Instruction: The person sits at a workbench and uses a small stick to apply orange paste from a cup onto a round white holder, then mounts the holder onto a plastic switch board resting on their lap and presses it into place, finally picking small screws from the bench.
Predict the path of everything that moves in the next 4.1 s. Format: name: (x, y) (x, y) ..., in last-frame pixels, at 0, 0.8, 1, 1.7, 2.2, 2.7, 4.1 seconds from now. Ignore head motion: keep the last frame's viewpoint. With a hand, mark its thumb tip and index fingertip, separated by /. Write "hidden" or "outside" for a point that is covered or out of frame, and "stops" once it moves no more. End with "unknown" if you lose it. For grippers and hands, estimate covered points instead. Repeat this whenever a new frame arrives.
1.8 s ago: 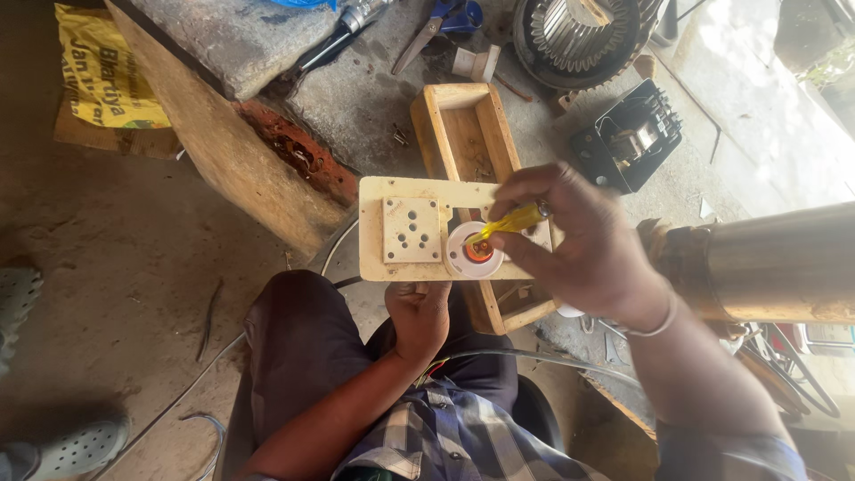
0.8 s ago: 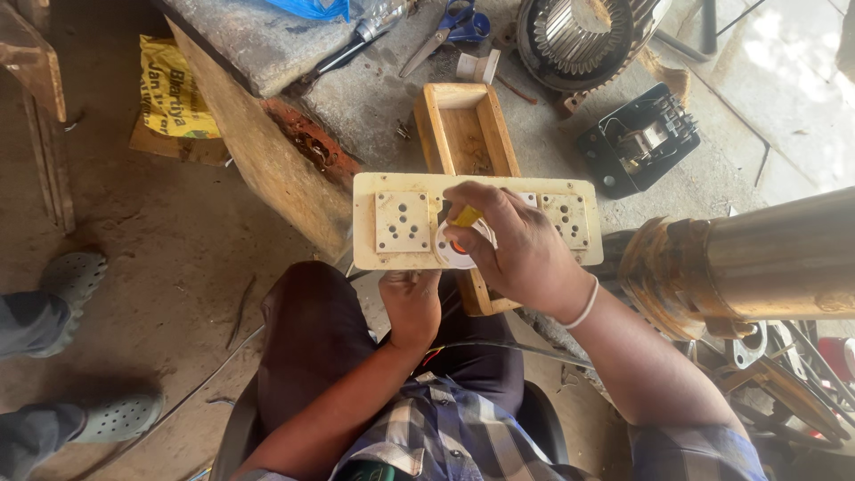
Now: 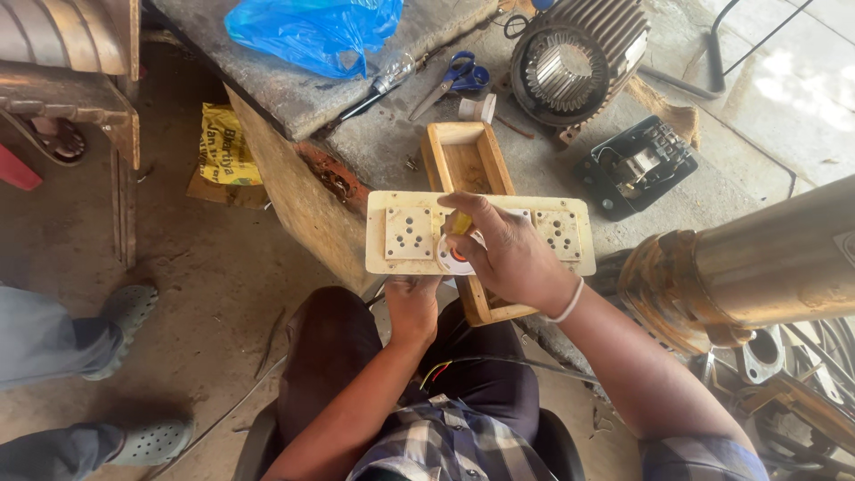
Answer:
cream plastic switch board: (480, 234) (479, 230) (480, 230) (493, 221) (494, 210) (494, 212) (474, 228)
yellow screwdriver: (460, 224) (445, 229) (447, 230) (458, 220) (459, 203) (460, 199) hidden
round white bulb holder with orange centre: (458, 253) (454, 247) (456, 247) (472, 237) (474, 229) (473, 228) (438, 244)
left hand: (443, 262)/(440, 246) (436, 252)/(436, 252) (440, 252)/(437, 250) (455, 244)/(451, 237) (455, 238)/(453, 233) (452, 232)/(451, 232) (430, 248)/(431, 242)
right hand: (452, 242)/(451, 200) (434, 247)/(431, 214) (435, 249)/(431, 213) (441, 235)/(441, 197) (448, 217)/(443, 186) (449, 218)/(450, 181) (424, 235)/(416, 202)

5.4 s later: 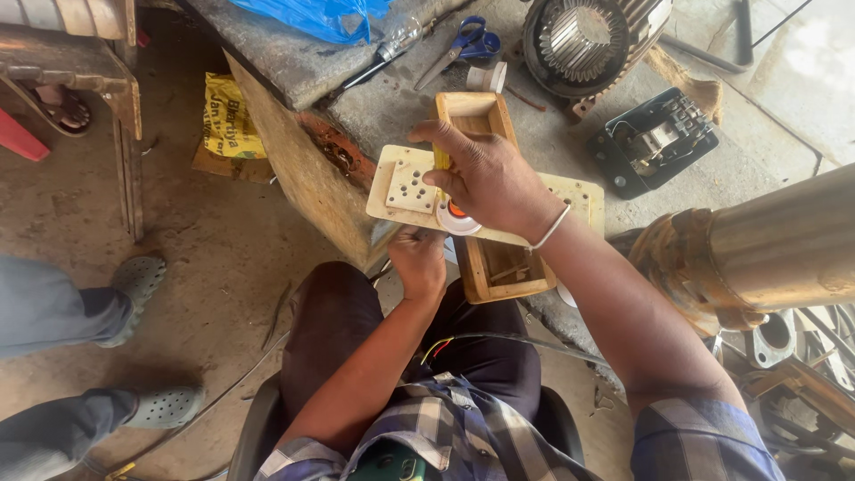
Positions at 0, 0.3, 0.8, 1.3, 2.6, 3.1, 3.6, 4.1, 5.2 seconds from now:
yellow screwdriver: (441, 163) (445, 169) (450, 173) (453, 176) (447, 175) (449, 171) (443, 173) stops
left hand: (447, 212)/(446, 209) (446, 216)/(445, 205) (449, 213)/(445, 202) (446, 213)/(446, 206) (442, 219)/(440, 212) (442, 218)/(444, 214) (439, 221)/(437, 213) (432, 221)/(435, 222) (440, 228)/(434, 216)
right hand: (427, 180)/(422, 137) (427, 186)/(423, 143) (434, 192)/(431, 149) (442, 192)/(432, 155) (427, 190)/(413, 145) (430, 187)/(427, 142) (420, 191)/(402, 151) (426, 194)/(425, 150) (425, 187)/(412, 159)

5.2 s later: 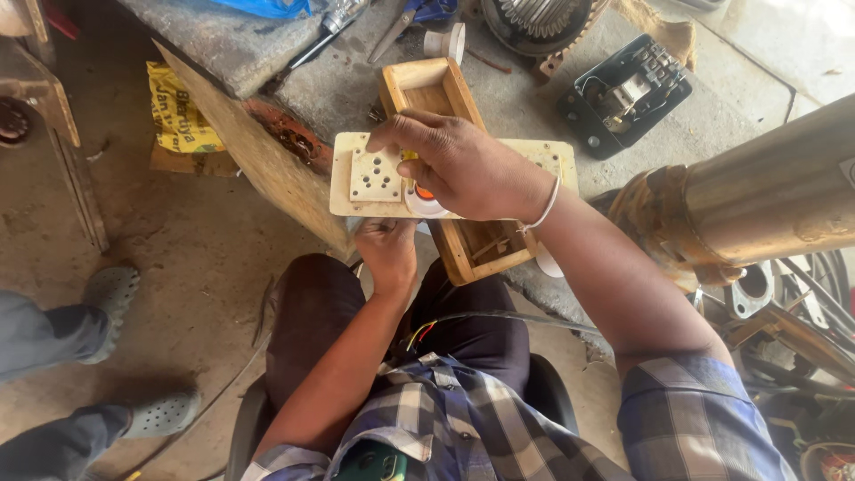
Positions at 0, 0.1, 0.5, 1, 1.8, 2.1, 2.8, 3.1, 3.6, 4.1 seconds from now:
cream plastic switch board: (453, 178) (453, 177) (454, 178) (454, 181) (456, 183) (456, 186) (461, 196) (454, 203) (449, 184) (451, 197)
round white bulb holder with orange centre: (427, 195) (428, 197) (429, 198) (429, 203) (434, 206) (437, 208) (448, 217) (448, 223) (437, 209) (433, 231)
left hand: (416, 208)/(409, 196) (415, 205)/(412, 196) (415, 202)/(413, 200) (415, 205)/(407, 194) (416, 213)/(410, 206) (417, 219)/(413, 211) (431, 251)/(435, 243) (439, 287)/(440, 283) (451, 261)/(418, 192) (442, 259)/(440, 196)
right hand: (388, 172)/(371, 143) (397, 175)/(389, 128) (392, 172)/(385, 122) (394, 178)/(394, 138) (401, 187)/(382, 142) (411, 190)/(389, 158) (475, 87)/(477, 86) (454, 109)/(453, 118) (496, 180)/(497, 177) (500, 243)/(496, 234)

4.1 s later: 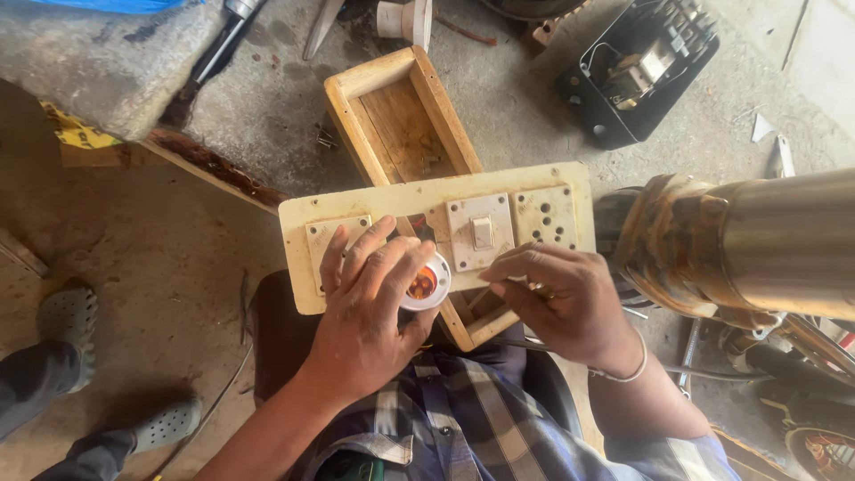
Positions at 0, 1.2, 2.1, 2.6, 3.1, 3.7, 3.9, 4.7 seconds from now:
cream plastic switch board: (438, 237) (438, 236) (439, 236) (440, 237) (441, 233) (426, 217) (422, 207) (414, 152)
round white bulb holder with orange centre: (422, 281) (424, 278) (425, 277) (429, 274) (428, 269) (401, 248) (411, 226) (399, 138)
left hand: (435, 301)/(426, 243) (447, 306)/(417, 272) (448, 295)/(421, 263) (452, 296)/(427, 259) (452, 288)/(425, 253) (398, 260)/(426, 247) (411, 244)/(426, 231) (381, 171)/(420, 150)
right hand: (500, 283)/(494, 276) (481, 286)/(480, 275) (472, 273)/(463, 267) (471, 275)/(449, 263) (474, 271)/(472, 257) (537, 294)/(530, 280) (518, 262)/(514, 258) (487, 230)/(496, 234)

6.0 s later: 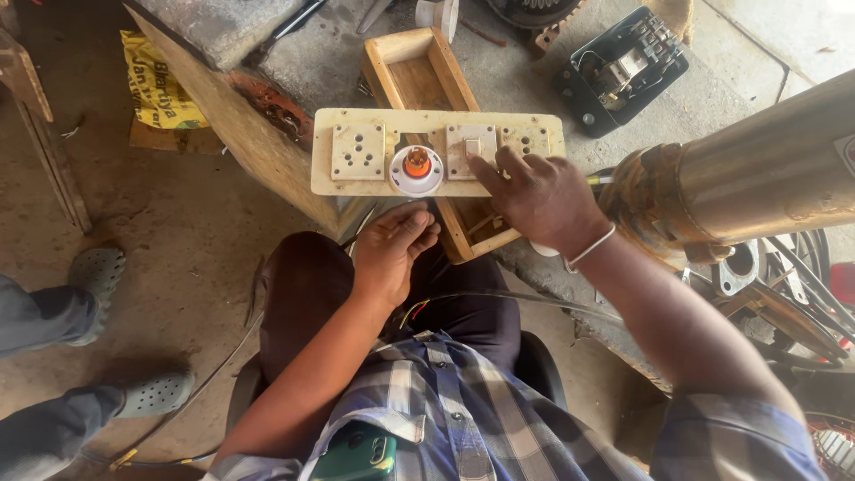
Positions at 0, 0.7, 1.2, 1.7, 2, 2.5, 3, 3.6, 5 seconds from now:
cream plastic switch board: (438, 154) (425, 147) (419, 163) (433, 188) (439, 188) stops
yellow screwdriver: hidden hidden hidden (474, 138) (444, 173) (443, 184) (438, 187) (425, 195) hidden
round white bulb holder with orange centre: (417, 170) (425, 133) (409, 161) (403, 193) (412, 200) (414, 207) stops
left hand: (418, 218)/(422, 212) (431, 172)/(435, 161) (417, 202)/(424, 193) (416, 218)/(422, 207) (419, 226)/(427, 211) (423, 233)/(429, 221) stops
right hand: (490, 185)/(471, 149) (490, 205)/(484, 172) (469, 235)/(466, 195) (470, 143)/(466, 102) (435, 185)/(440, 145) (433, 200)/(439, 154) (421, 213)/(434, 154) (429, 211)/(416, 171) (421, 214)/(395, 164)

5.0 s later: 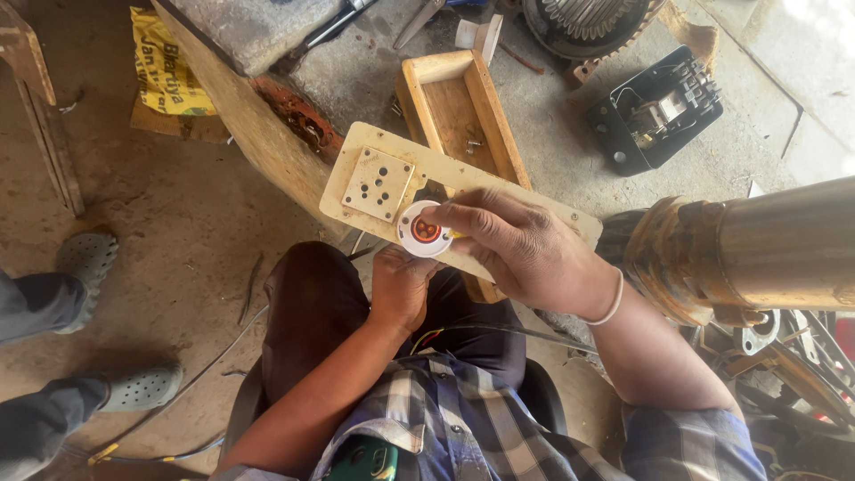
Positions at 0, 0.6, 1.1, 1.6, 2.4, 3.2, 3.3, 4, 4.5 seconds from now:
right hand: (450, 253)/(432, 204) (437, 256)/(420, 210) (439, 257)/(418, 216) (437, 242)/(426, 202) (438, 246)/(420, 205) (443, 245)/(431, 199) (448, 243)/(431, 193) (447, 254)/(439, 223) (448, 264)/(433, 225)

